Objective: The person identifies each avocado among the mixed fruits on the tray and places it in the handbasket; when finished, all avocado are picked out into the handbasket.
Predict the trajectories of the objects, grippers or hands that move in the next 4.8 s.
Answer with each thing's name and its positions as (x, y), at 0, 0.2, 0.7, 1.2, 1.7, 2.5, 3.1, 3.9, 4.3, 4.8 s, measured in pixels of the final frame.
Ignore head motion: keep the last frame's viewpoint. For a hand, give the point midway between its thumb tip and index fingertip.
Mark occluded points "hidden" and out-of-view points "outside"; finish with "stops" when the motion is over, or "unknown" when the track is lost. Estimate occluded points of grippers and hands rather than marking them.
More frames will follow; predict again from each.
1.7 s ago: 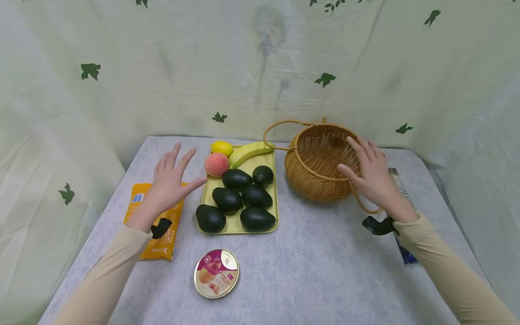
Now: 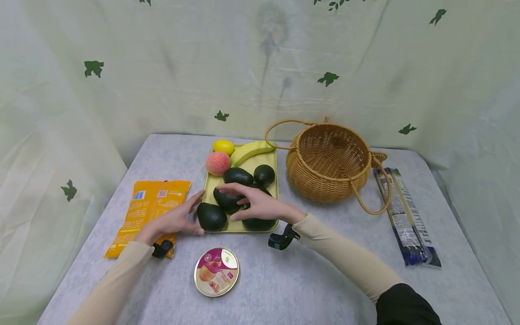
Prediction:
dark green avocado: (211, 217) (211, 217) (210, 217) (210, 217) (220, 208) (273, 186) (298, 166) (340, 145) (334, 148) (320, 158)
right hand: (217, 203) (207, 208) (199, 217) (199, 221) (211, 208) (271, 181) (302, 162) (334, 140) (325, 147) (311, 157)

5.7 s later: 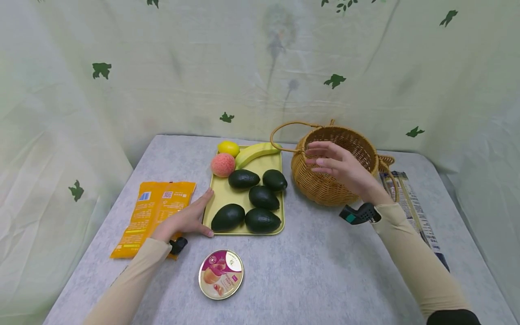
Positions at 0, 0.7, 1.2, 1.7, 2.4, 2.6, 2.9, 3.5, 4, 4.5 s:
dark green avocado: (262, 220) (262, 220) (261, 220) (260, 223) (272, 219) (277, 214) (286, 204) (312, 168) (343, 151) (348, 152)
right hand: (304, 153) (259, 200) (251, 220) (248, 228) (258, 218) (264, 211) (275, 198) (306, 158) (337, 140) (338, 141)

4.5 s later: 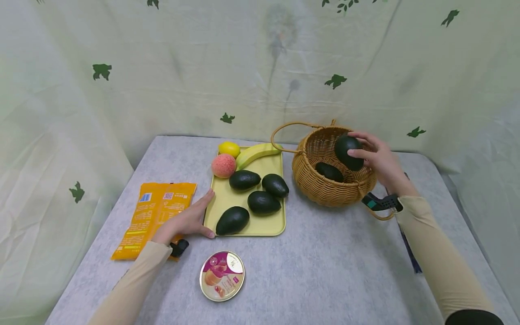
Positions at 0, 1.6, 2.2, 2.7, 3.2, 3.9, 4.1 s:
dark green avocado: (232, 220) (232, 220) (232, 220) (232, 220) (231, 221) (232, 217) (240, 206)
right hand: (340, 141) (303, 156) (251, 190) (229, 212) (224, 226) (222, 218) (230, 203)

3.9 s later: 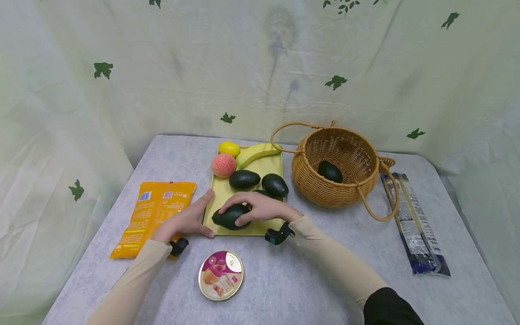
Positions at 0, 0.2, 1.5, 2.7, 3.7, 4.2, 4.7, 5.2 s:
dark green avocado: (232, 217) (240, 205) (354, 148) (354, 155) (345, 169) stops
right hand: (221, 217) (229, 203) (351, 138) (338, 151) (322, 145) (275, 175) (256, 194) (251, 206)

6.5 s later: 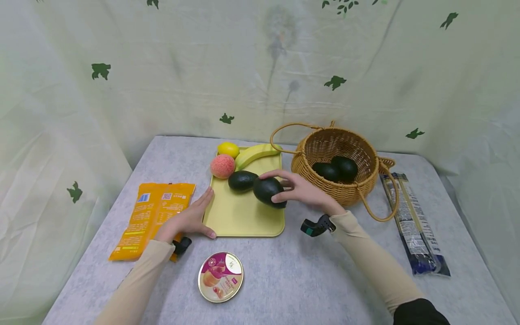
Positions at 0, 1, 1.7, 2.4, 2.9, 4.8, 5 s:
dark green avocado: (270, 191) (333, 149) (340, 147) (317, 157) stops
right hand: (258, 188) (325, 142) (329, 138) (328, 141) (324, 137) (257, 191) (255, 193)

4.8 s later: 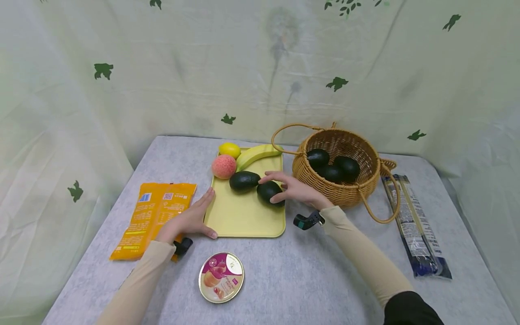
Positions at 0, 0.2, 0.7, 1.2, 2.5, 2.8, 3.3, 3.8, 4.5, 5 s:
dark green avocado: (271, 193) (270, 193) (271, 195) (272, 187) (362, 150) (364, 154) (352, 177) (352, 177) hidden hidden
right hand: (258, 191) (256, 194) (257, 198) (260, 185) (352, 141) (353, 145) (345, 158) (335, 153) (282, 151) (247, 164)

